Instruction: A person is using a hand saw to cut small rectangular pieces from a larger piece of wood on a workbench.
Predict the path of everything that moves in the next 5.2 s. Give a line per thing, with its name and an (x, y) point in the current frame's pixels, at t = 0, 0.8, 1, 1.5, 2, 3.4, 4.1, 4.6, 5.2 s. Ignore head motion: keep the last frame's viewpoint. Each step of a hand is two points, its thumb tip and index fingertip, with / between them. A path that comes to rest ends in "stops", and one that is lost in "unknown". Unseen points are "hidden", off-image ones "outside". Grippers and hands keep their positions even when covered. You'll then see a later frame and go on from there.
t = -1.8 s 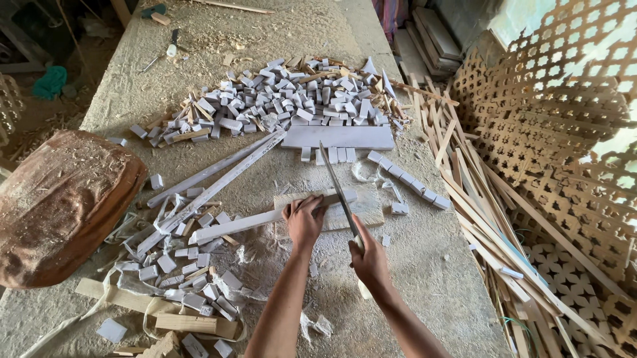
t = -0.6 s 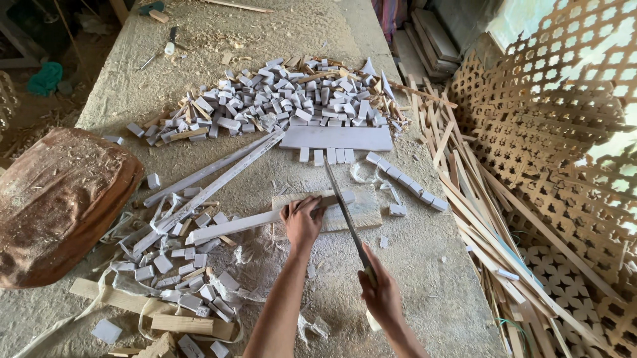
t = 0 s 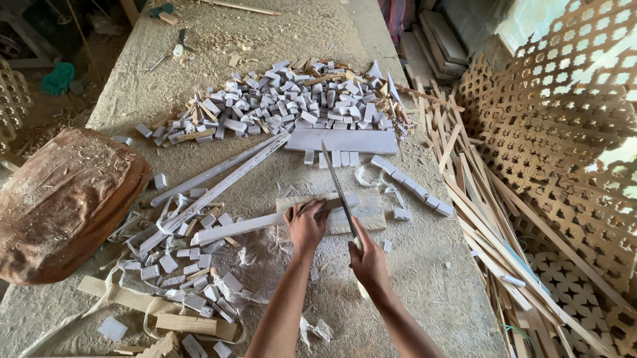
hand saw: (350, 219) (350, 223) (355, 232) (363, 247) (355, 227) (365, 248) (352, 218) (352, 220) (365, 247)
right hand: (350, 245)/(353, 219) (349, 251)/(355, 223) (355, 263)/(362, 237) (366, 282)/(371, 253) (355, 256)/(362, 227) (367, 283)/(372, 256) (354, 245)/(356, 219) (353, 249)/(358, 220) (368, 285)/(373, 256)

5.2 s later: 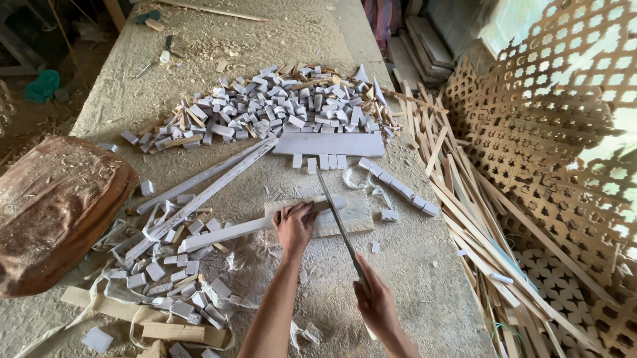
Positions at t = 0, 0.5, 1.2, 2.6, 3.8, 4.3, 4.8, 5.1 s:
hand saw: (350, 249) (347, 243) (337, 222) (344, 234) (364, 237) (342, 229) (336, 222) (335, 221)
right hand: (355, 286)/(359, 258) (351, 274)/(356, 247) (337, 251)/(343, 223) (344, 261)/(349, 231) (365, 271)/(375, 248) (341, 257)/(351, 234) (336, 255)/(342, 227) (335, 252)/(341, 225)

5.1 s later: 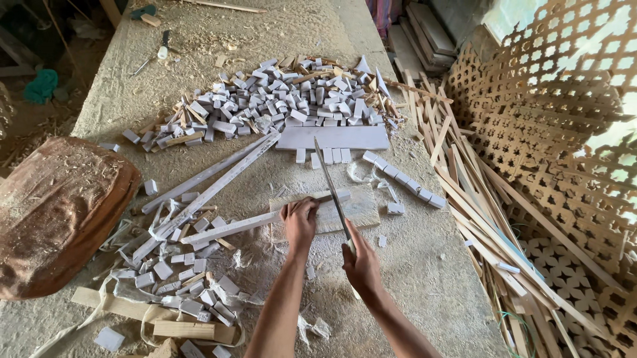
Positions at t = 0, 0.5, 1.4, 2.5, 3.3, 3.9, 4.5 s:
hand saw: (341, 216) (346, 229) (346, 224) (341, 216) (352, 240) (338, 208) (339, 211)
right hand: (343, 246)/(348, 219) (351, 264)/(354, 238) (348, 256)/(354, 231) (344, 246)/(349, 221) (354, 274)/(360, 247) (342, 238)/(343, 213) (344, 242)/(344, 218)

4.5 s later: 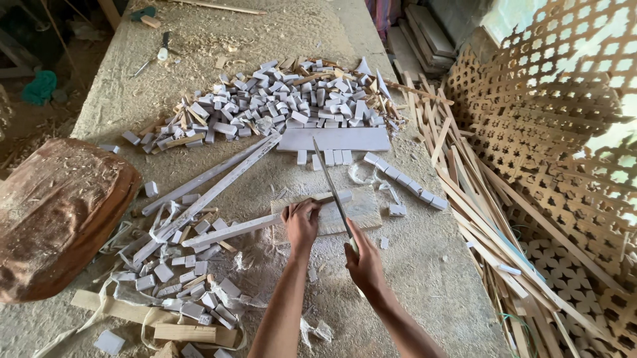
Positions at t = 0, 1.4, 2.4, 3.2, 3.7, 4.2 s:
hand saw: (342, 214) (343, 213) (349, 229) (346, 220) (339, 208) (348, 225)
right hand: (348, 245)/(347, 220) (347, 243)/(347, 217) (353, 262)/(358, 237) (350, 253)/(354, 229) (343, 237)/(342, 212) (351, 257)/(356, 232)

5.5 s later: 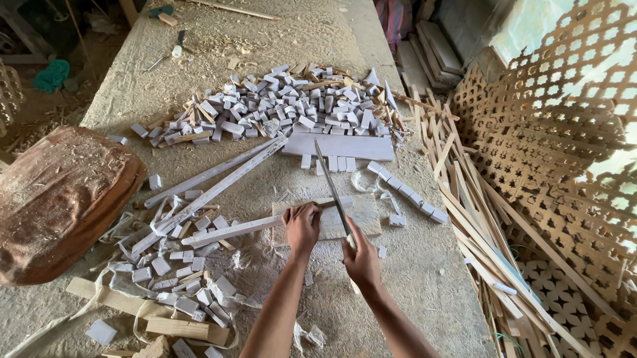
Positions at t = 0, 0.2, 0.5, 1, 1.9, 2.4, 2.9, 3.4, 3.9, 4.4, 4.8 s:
hand saw: (341, 214) (340, 212) (343, 218) (356, 249) (343, 218) (342, 218) (354, 246) (353, 243) (343, 220) (346, 225) (355, 247)
left hand: (320, 213)/(319, 213) (320, 212)/(319, 213) (321, 212)/(319, 214) (323, 213)/(320, 209) (321, 213)/(320, 214) (321, 213)/(320, 214) (322, 213)/(320, 209) (322, 214)/(320, 209) (321, 220)/(322, 213) (340, 234)/(326, 211) (327, 243)/(323, 206)
right hand: (345, 243)/(347, 219) (343, 238)/(345, 215) (345, 247)/(348, 224) (358, 284)/(363, 260) (345, 244)/(348, 222) (345, 244)/(348, 222) (359, 282)/(363, 258) (358, 279)/(362, 254) (347, 246)/(348, 223) (349, 251)/(352, 228) (359, 280)/(363, 254)

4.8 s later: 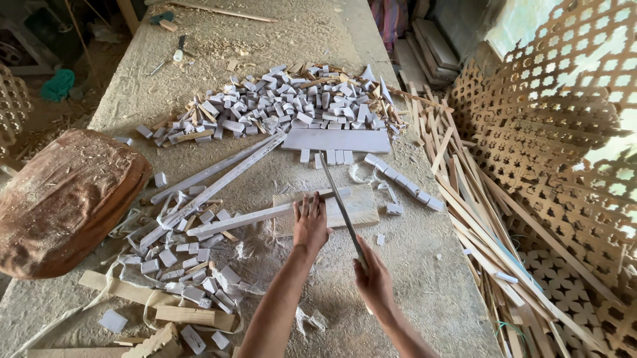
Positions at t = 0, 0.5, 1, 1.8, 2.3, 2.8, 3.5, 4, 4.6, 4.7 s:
hand saw: (351, 232) (356, 235) (345, 210) (349, 222) (354, 234) (348, 218) (343, 207) (355, 234) (351, 225) (348, 220)
right hand: (356, 262)/(359, 238) (357, 266)/(361, 242) (346, 236)/(348, 212) (352, 251)/(356, 227) (358, 268)/(362, 244) (350, 245)/(354, 220) (346, 231)/(347, 207) (359, 269)/(363, 243) (355, 255)/(358, 230) (351, 247)/(355, 222)

